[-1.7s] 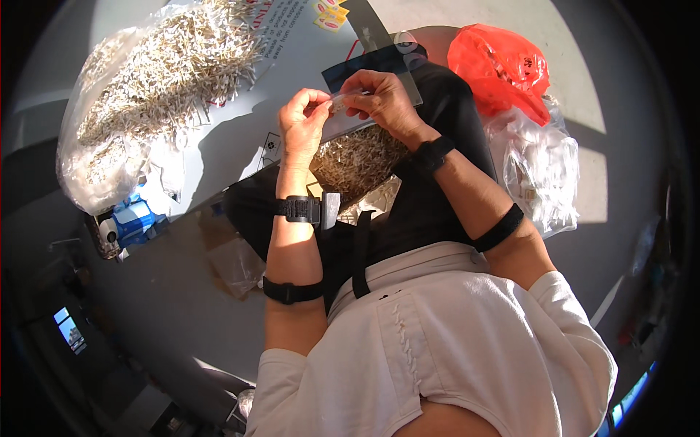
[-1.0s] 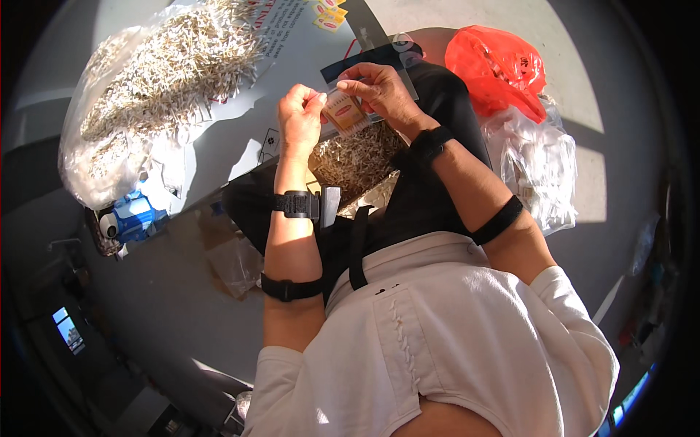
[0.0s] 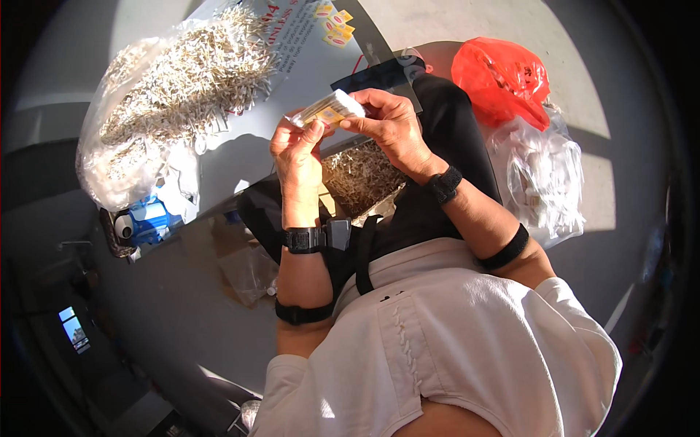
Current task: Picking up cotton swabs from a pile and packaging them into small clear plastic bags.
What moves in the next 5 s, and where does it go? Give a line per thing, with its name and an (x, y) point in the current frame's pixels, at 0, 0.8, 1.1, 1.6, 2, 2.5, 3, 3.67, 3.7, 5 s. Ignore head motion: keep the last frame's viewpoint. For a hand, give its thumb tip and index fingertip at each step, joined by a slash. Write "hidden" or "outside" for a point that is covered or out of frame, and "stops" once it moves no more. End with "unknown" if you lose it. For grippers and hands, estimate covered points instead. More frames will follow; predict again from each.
filled cotton swab packet with yellow label: (327, 110) (339, 122) (337, 120) (407, 83) (509, 86) hidden hidden hidden hidden hidden
left hand: (317, 122)/(308, 106) (348, 130)/(332, 112) (353, 128)/(338, 108) (344, 127)/(325, 97) (347, 135)/(340, 113) (345, 140)/(340, 123) (225, 176)/(225, 175) (212, 138)/(212, 140) (212, 139)/(211, 141) (320, 167)/(313, 165)
right hand: (344, 126)/(341, 105) (350, 135)/(346, 109) (345, 131)/(345, 107) (413, 78)/(419, 83) (516, 87)/(513, 89) (487, 101)/(485, 98) (387, 105)/(385, 107) (359, 130)/(358, 131) (359, 130)/(359, 131) (307, 132)/(300, 144)

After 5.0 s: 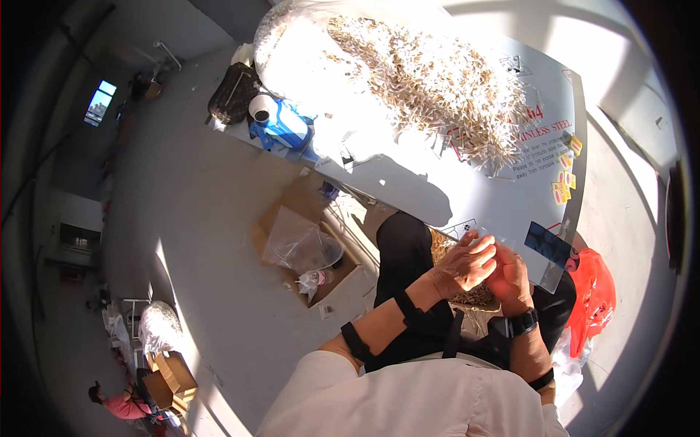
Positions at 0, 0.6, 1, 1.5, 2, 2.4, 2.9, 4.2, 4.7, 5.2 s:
small empty clear zip bag: (482, 235) (511, 278) (527, 284) (538, 289) (569, 267) (586, 259) (577, 260) (560, 258) (571, 262) (571, 262)
left hand: (488, 273)/(485, 266) (502, 274)/(502, 278) (518, 275)/(514, 281) (538, 275)/(531, 276) (558, 264)/(564, 262) (579, 249)/(583, 248) (573, 249)/(576, 248) (557, 234)/(555, 230) (532, 196)/(529, 194) (454, 155)/(459, 137)
right hand: (498, 238)/(483, 237) (532, 274)/(523, 273) (540, 285)/(536, 285) (543, 284)/(539, 289) (561, 287)/(553, 292) (576, 266)/(573, 266) (569, 265)/(566, 265) (539, 262)/(538, 268) (545, 268)/(546, 274) (513, 254)/(517, 257)

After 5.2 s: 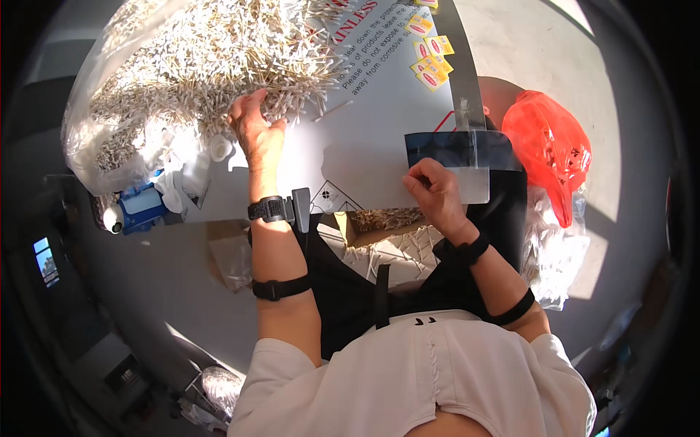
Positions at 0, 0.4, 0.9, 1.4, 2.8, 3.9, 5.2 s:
left hand: (275, 116)/(263, 96) (287, 96)/(279, 81) (243, 80)/(238, 80) (317, 159)/(310, 148) (328, 116)/(321, 100) (320, 129)/(319, 104) (319, 129)/(316, 126)
right hand: (406, 180)/(414, 181) (402, 173)/(411, 174) (402, 168)/(409, 172) (403, 167)/(411, 171) (391, 155)/(394, 152) (388, 169)/(392, 165) (358, 103)/(354, 98)

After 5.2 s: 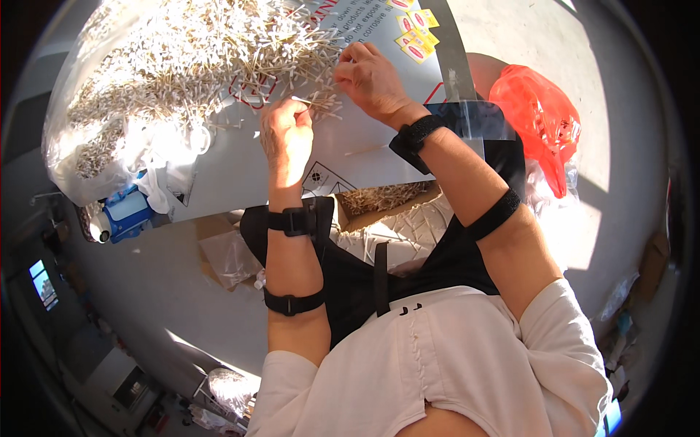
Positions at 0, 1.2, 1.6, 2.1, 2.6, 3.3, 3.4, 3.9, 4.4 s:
single cotton swab: hidden (345, 88) (353, 126) hidden hidden hidden hidden hidden hidden
single cotton swab: hidden hidden hidden hidden hidden hidden (376, 112) (384, 111) (392, 167)
single cotton swab: hidden hidden hidden hidden hidden hidden hidden (353, 91) (351, 131)
left hand: (304, 110)/(301, 108) (317, 88)/(320, 84) (344, 121)/(339, 121) (361, 147)/(360, 144) (279, 106)/(283, 98) (304, 95)/(299, 91) (322, 104)/(319, 99) (351, 98)/(349, 95) (354, 125)/(357, 120)
right hand: (344, 80)/(339, 76) (352, 91)/(355, 91) (362, 121)/(362, 125) (408, 213)/(407, 214) (390, 193)/(394, 191) (373, 152)/(378, 154) (367, 113)/(369, 121) (399, 95)/(395, 105) (394, 153)/(397, 169)

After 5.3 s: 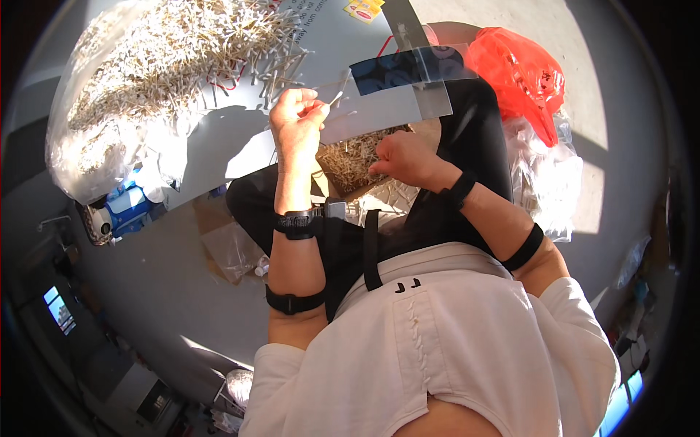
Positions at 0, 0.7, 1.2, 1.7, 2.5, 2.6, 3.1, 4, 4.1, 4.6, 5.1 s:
small bunch of cotton swabs: (335, 103) (336, 91) (329, 93) (330, 95) (339, 102) (340, 102) (339, 102) (341, 99) (340, 100) (355, 77) (349, 77)
left hand: (325, 105)/(315, 94) (321, 92)/(320, 86) (298, 94)/(295, 85) (286, 97)/(285, 88) (293, 80)/(290, 72) (298, 78)/(295, 71) (315, 65)/(316, 55) (330, 56)/(330, 51) (330, 57)/(330, 52) (372, 98)/(337, 60) (363, 86)/(327, 55)
right hand: (378, 160)/(385, 159) (389, 154)/(387, 156) (377, 149)/(383, 150) (349, 97)/(344, 82) (358, 98)/(360, 90) (359, 98)/(361, 91) (358, 96)/(360, 90) (363, 97)/(365, 91) (364, 98)/(364, 90) (361, 46)/(353, 26) (373, 49)/(366, 36)

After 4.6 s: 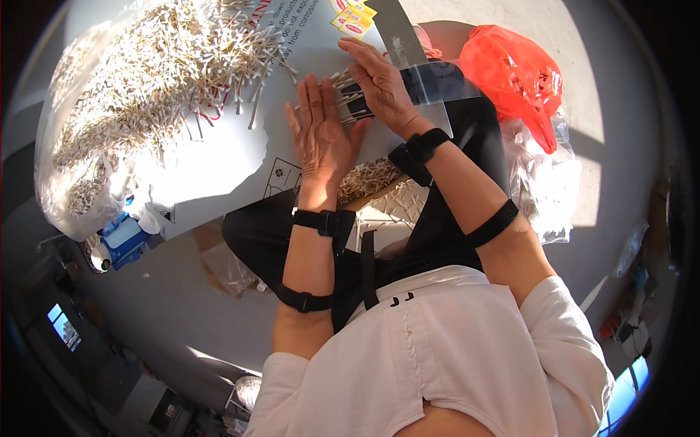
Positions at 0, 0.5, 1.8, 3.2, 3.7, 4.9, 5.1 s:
left hand: (365, 120)/(326, 81) (355, 109)/(315, 77) (312, 86)/(315, 80) (323, 89)/(324, 84) (318, 81)/(321, 74) (365, 122)/(330, 81) (368, 123)/(331, 80)
right hand: (351, 66)/(341, 43) (365, 69)/(356, 53) (366, 73)/(360, 65) (362, 76)/(358, 68) (368, 74)/(360, 66) (382, 69)/(368, 57) (377, 74)/(362, 62)

